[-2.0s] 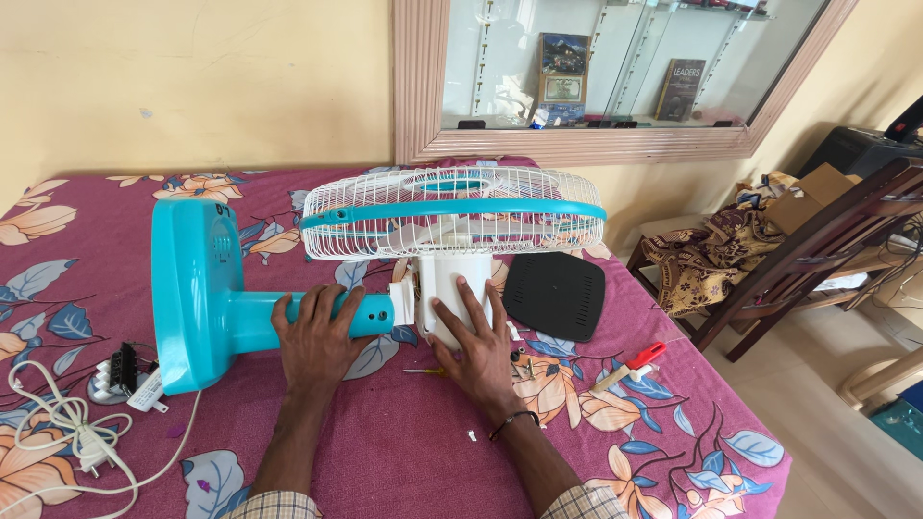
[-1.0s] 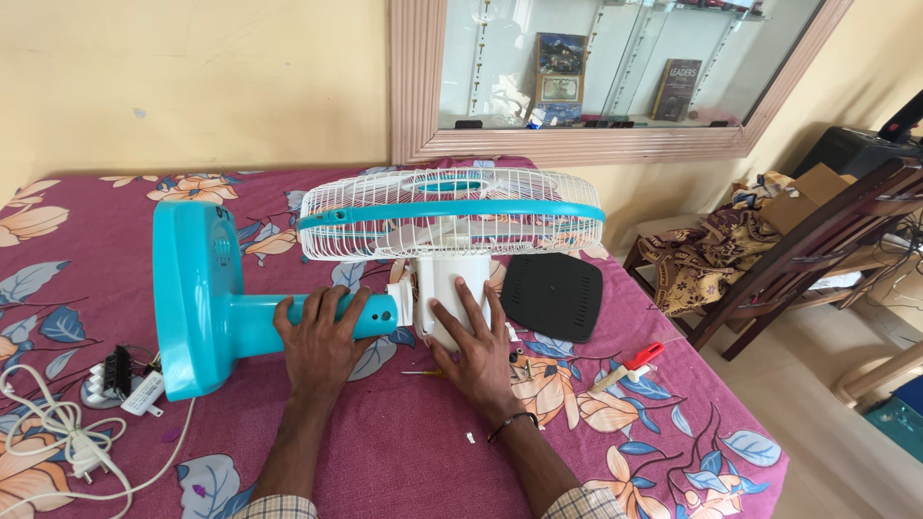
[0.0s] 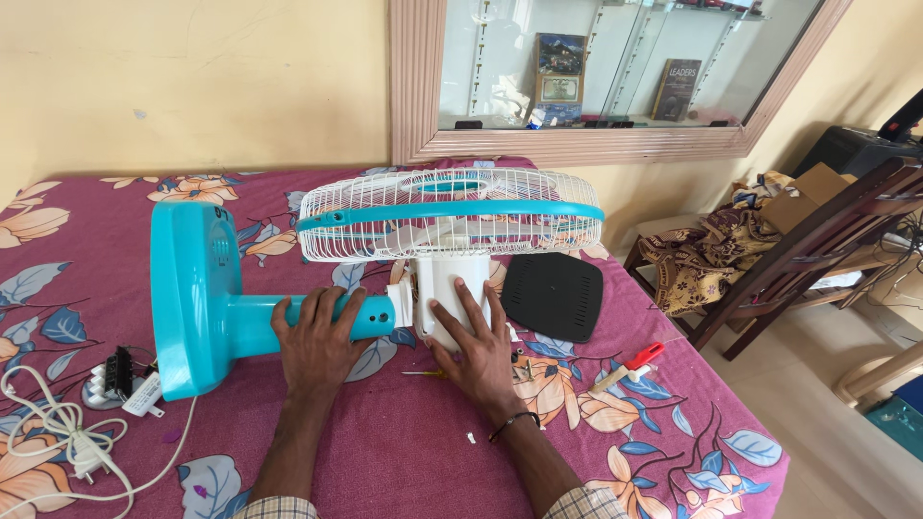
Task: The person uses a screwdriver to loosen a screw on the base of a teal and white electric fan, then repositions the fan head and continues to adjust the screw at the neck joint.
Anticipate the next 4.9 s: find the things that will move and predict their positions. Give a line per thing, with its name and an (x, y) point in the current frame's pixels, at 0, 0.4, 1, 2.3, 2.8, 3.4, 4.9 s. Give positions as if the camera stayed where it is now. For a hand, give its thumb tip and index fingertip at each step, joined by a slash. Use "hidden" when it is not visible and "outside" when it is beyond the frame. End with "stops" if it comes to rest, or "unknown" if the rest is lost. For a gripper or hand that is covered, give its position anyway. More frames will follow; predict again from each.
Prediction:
small metal bolt: hidden hidden hidden hidden hidden (554, 385) (389, 321)
right hand: (429, 345)/(433, 309) (429, 344)/(432, 308) (430, 342)/(435, 305) (432, 344)/(439, 303) (467, 364)/(474, 319) (546, 384)/(544, 370) (396, 328)/(396, 325)

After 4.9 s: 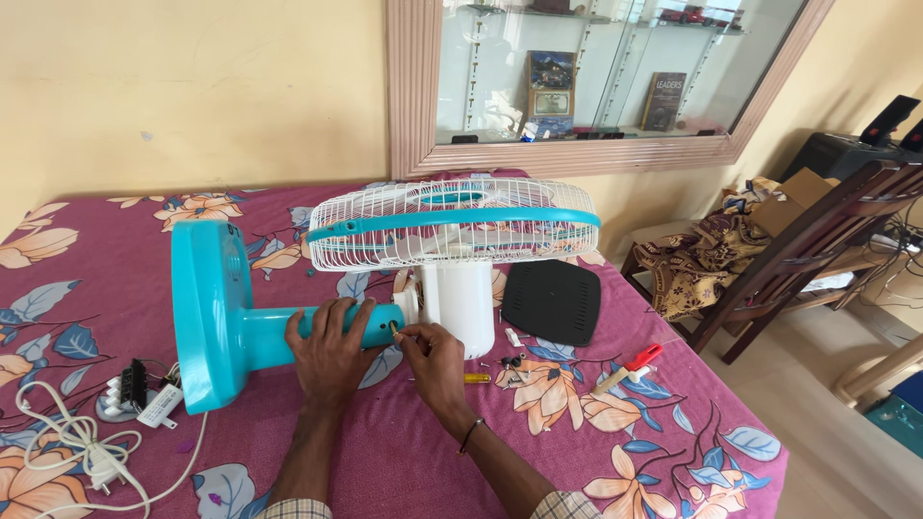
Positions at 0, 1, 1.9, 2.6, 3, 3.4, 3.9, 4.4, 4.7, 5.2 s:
small white plastic wing knob: (513, 337) (513, 337) (513, 337) (513, 337) (513, 337) (513, 337) (508, 335) (507, 336) (522, 318) (420, 326)
right hand: (399, 337)/(400, 334) (394, 324)/(399, 328) (389, 321)/(394, 325) (417, 374)/(397, 328) (412, 363)/(390, 321) (454, 395)/(446, 356) (504, 337)/(510, 327) (500, 334)/(503, 327) (518, 317)/(517, 313) (422, 332)/(418, 328)

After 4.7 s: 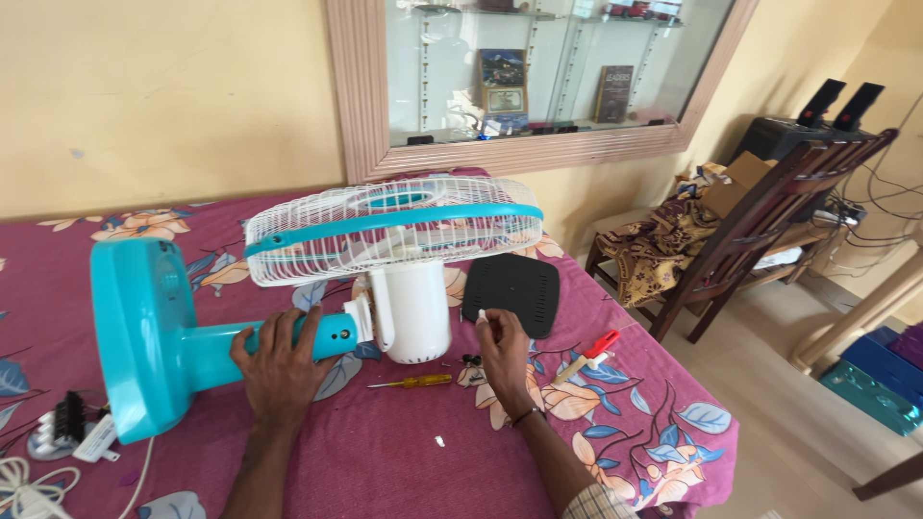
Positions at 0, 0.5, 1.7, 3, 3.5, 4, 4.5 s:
small white plastic wing knob: (482, 314) (380, 330) (379, 330) (346, 332) stops
left hand: (345, 354)/(314, 310) (351, 358)/(321, 313) (363, 348)/(328, 307) (349, 344)/(326, 314) (339, 334)/(322, 312) (350, 341)/(323, 311) (349, 338)/(323, 311)
right hand: (481, 313)/(480, 310) (384, 337)/(380, 333) (382, 335)/(383, 327) (348, 340)/(352, 332) (349, 334)/(366, 315) (346, 346)/(342, 320) (347, 332)/(356, 347)

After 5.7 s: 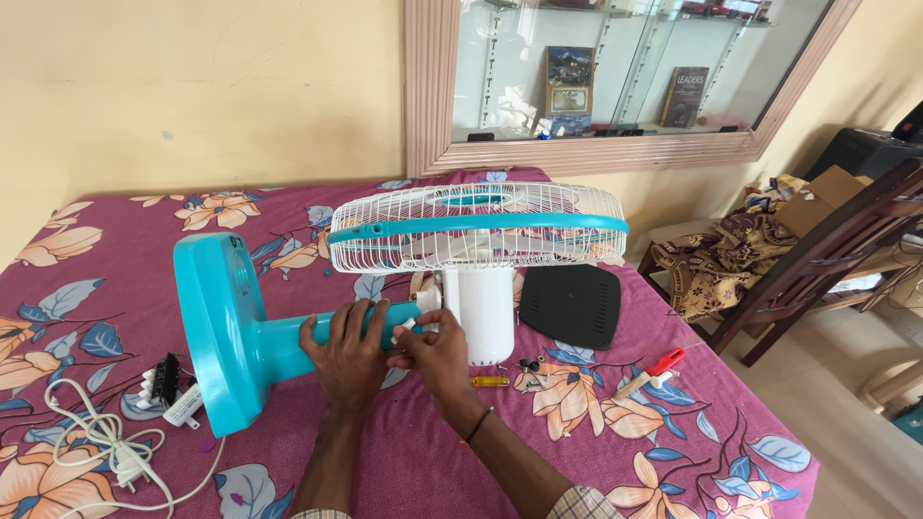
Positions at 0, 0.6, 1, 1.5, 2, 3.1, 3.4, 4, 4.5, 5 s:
left hand: (390, 326)/(381, 302) (405, 335)/(383, 302) (404, 334)/(385, 303) (403, 326)/(384, 303) (405, 334)/(385, 302) (401, 333)/(384, 302) (401, 332)/(383, 304) (407, 343)/(382, 303) (402, 333)/(383, 305) (412, 338)/(381, 304)
right hand: (397, 327)/(414, 318) (422, 352)/(401, 331) (401, 334)/(411, 335) (411, 319)/(429, 318) (412, 342)/(400, 329) (406, 340)/(401, 331) (398, 323)/(411, 330) (434, 338)/(413, 310) (398, 327)/(408, 336) (437, 329)/(439, 312)

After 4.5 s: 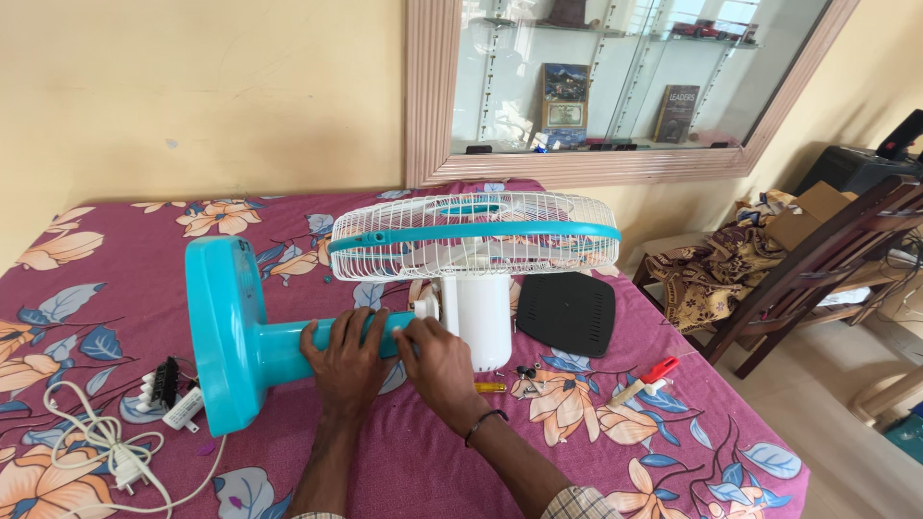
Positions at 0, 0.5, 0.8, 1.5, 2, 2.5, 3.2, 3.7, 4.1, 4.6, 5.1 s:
right hand: (397, 334)/(406, 343) (435, 336)/(437, 319) (418, 358)/(395, 336) (403, 328)/(421, 322) (401, 358)/(398, 332) (396, 336)/(405, 320) (414, 356)/(413, 322) (419, 361)/(400, 336) (391, 340)/(404, 338) (396, 323)/(408, 315) (426, 339)/(427, 323)

